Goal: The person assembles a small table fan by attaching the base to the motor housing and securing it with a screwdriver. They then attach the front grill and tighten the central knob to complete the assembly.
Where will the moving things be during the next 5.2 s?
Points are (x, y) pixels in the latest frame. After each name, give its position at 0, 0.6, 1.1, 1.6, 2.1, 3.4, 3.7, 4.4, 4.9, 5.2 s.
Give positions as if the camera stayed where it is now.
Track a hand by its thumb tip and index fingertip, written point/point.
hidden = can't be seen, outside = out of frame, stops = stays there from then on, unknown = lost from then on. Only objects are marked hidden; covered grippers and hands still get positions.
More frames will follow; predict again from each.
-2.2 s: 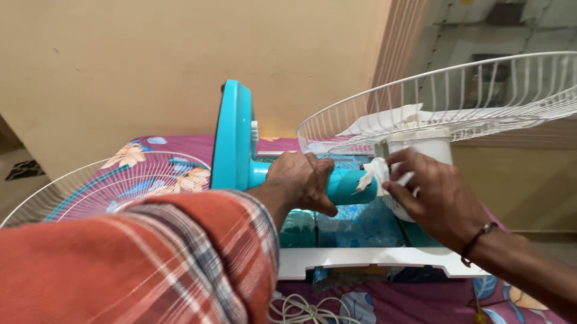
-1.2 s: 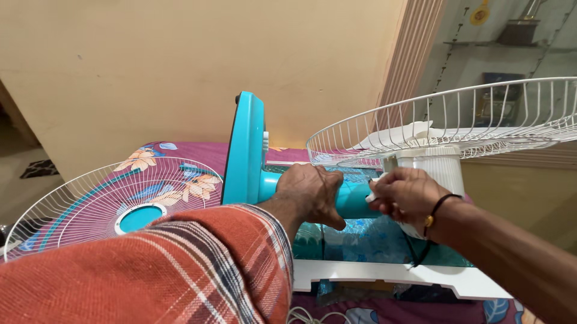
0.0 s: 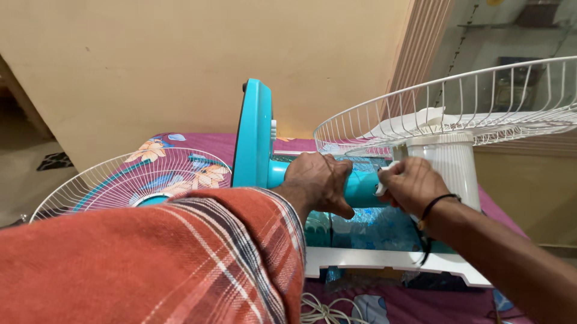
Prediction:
teal and white table fan: (361, 185) (361, 192) (358, 191) (366, 191) (366, 192) (365, 190) (367, 190) (357, 188) (356, 189) (354, 197)
small white wing knob: (380, 189) (380, 188) (381, 188) (383, 189) (385, 189) (385, 187) (385, 188) (377, 177) (380, 189) (381, 197)
left hand: (347, 216)/(334, 184) (347, 220)/(334, 187) (347, 221)/(335, 190) (346, 221)/(336, 191) (348, 220)/(339, 187) (348, 219)/(338, 187) (348, 218)/(339, 186) (343, 220)/(330, 179) (341, 223)/(328, 180) (341, 227)/(332, 183)
right hand: (384, 178)/(387, 193) (395, 179)/(399, 172) (372, 186)/(390, 188) (381, 197)/(389, 188) (394, 180)/(397, 165) (387, 191)/(401, 203) (395, 199)/(381, 178) (377, 182)/(387, 197) (380, 178)/(401, 194) (390, 211)/(379, 181)

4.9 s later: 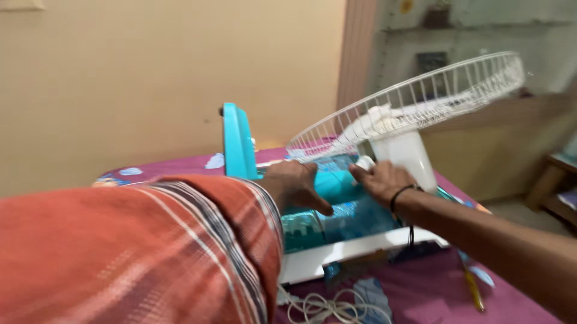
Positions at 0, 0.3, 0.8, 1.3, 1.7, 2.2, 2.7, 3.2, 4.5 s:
right hand: (352, 169)/(370, 180) (369, 195)/(353, 171) (356, 167)/(373, 177) (366, 182)/(360, 190) (367, 174)/(371, 157) (354, 173)/(370, 186) (365, 182)/(372, 188) (360, 178)/(369, 162) (351, 177)/(360, 164)

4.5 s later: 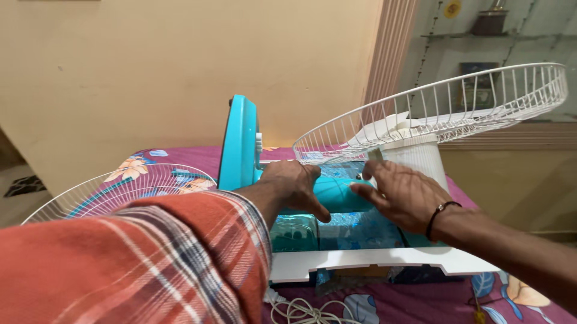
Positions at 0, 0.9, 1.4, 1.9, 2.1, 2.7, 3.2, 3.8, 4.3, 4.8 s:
right hand: (351, 185)/(365, 173) (363, 189)/(366, 190) (379, 182)/(401, 193) (357, 187)/(377, 196) (365, 189)/(370, 186) (370, 188)/(365, 200) (362, 203)/(376, 194) (348, 188)/(379, 201) (352, 175)/(376, 189) (351, 185)/(381, 213)

